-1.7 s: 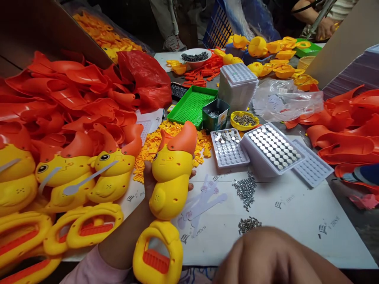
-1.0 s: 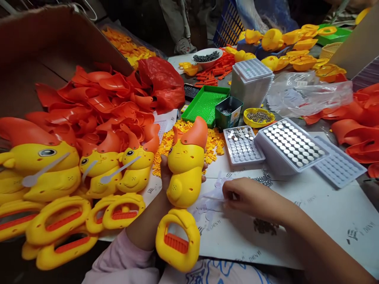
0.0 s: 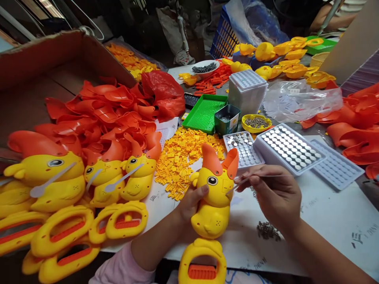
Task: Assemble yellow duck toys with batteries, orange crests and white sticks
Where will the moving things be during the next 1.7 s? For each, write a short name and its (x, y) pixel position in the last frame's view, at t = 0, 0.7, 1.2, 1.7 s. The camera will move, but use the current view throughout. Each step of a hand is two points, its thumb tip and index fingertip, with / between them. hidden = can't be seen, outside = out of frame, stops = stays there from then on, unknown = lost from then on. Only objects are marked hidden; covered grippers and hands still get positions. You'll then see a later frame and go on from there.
white plastic stick with round end: (252, 179) (253, 188) (265, 204) (264, 197)
left hand: (207, 187)/(222, 181) (207, 184)/(219, 182) (209, 189)/(216, 180) (208, 193)/(213, 178)
right hand: (252, 179)/(258, 177) (234, 189)/(234, 185) (235, 195)/(232, 193) (230, 194)/(229, 194)

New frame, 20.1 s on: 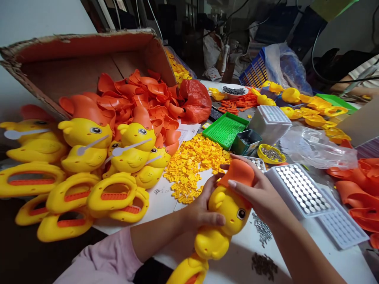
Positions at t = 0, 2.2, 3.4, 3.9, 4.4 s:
yellow duck toy with ring handle: (211, 241) (199, 218) hidden (185, 225) (206, 228)
orange crest half: (238, 174) (210, 153) hidden (222, 166) (221, 165)
orange crest half: hidden (234, 179) (245, 178) (244, 182) (240, 178)
left hand: (224, 220)/(223, 175) (196, 175)/(221, 185) unknown
right hand: (229, 179)/(231, 157) (237, 194)/(233, 169) (253, 192)/(242, 182) (250, 198)/(239, 186) (245, 187)/(244, 178)

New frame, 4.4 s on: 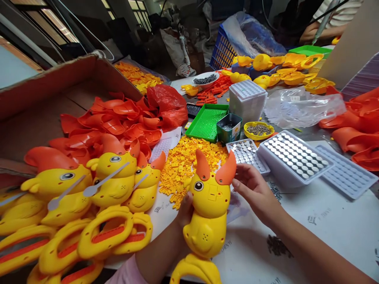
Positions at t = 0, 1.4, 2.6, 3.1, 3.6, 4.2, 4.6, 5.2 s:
yellow duck toy with ring handle: (205, 235) (202, 236) hidden hidden (203, 217) (212, 228) (213, 230) (213, 233)
orange crest half: (203, 165) (203, 167) hidden hidden (192, 157) (205, 162) (206, 164) (208, 166)
orange crest half: (227, 170) (228, 173) hidden hidden (213, 157) (224, 163) (225, 165) (226, 166)
white plastic stick with round end: hidden hidden hidden hidden (250, 181) (263, 182) (258, 181) (262, 183)
right hand: (232, 178)/(233, 168) (227, 188)/(224, 172) (229, 216)/(229, 224) (235, 219)/(234, 227) (242, 187)/(244, 186) (248, 183)/(253, 183) (249, 182)/(254, 183) (251, 185)/(256, 184)

